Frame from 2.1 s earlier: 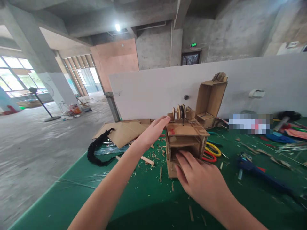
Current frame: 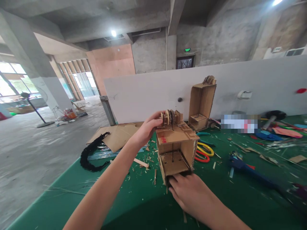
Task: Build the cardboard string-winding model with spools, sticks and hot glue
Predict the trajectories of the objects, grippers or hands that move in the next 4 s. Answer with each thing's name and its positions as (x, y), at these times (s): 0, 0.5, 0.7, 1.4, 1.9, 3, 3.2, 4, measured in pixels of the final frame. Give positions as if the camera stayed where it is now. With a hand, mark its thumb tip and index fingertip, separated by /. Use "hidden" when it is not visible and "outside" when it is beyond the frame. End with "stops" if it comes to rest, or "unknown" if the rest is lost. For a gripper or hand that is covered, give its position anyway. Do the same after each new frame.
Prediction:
cardboard winding model with spools and black string: (176, 147) (172, 150) (170, 151) (170, 151) (169, 151) (166, 153) (166, 152) (169, 152)
left hand: (164, 120)/(171, 114) (165, 114)/(173, 112) (164, 114)/(171, 112) (167, 107)/(168, 110) (163, 107)/(166, 104) (160, 108)/(165, 110) (161, 116)/(167, 110) (162, 109)/(165, 109)
right hand: (173, 187)/(170, 183) (181, 133)/(187, 140) (174, 129)/(180, 137) (174, 124)/(175, 128) (172, 120)/(173, 125) (162, 123)/(163, 127) (163, 124)/(163, 128) (164, 112)/(162, 115)

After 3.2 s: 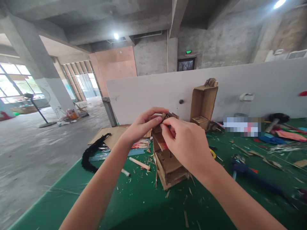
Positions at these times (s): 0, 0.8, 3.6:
cardboard winding model with spools and black string: (168, 155) (171, 154) (167, 129)
left hand: (163, 118)/(169, 112) (164, 111)/(167, 111) (160, 117)/(157, 109)
right hand: (165, 126)/(165, 130) (166, 114)/(164, 117) unknown

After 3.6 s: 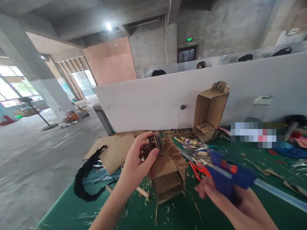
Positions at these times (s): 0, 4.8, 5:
cardboard winding model with spools and black string: (167, 167) (160, 169) (161, 169)
left hand: (157, 149)/(153, 135) (150, 150)/(156, 151) (151, 153)/(156, 156)

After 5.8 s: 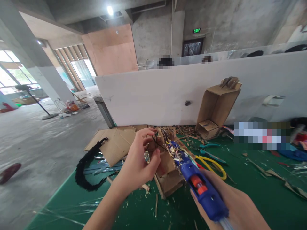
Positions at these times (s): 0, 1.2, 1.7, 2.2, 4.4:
left hand: (156, 151)/(156, 137) (152, 140)/(164, 127) (160, 138)/(162, 127) stops

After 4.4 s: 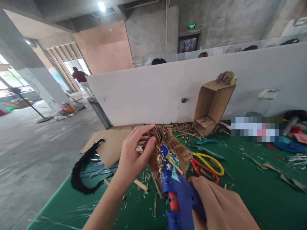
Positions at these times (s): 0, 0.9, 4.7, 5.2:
left hand: (153, 138)/(156, 126) (153, 140)/(159, 131) stops

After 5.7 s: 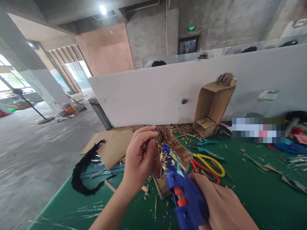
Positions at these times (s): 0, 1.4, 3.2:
left hand: (153, 141)/(159, 135) (153, 141)/(159, 130) (155, 144)/(152, 125)

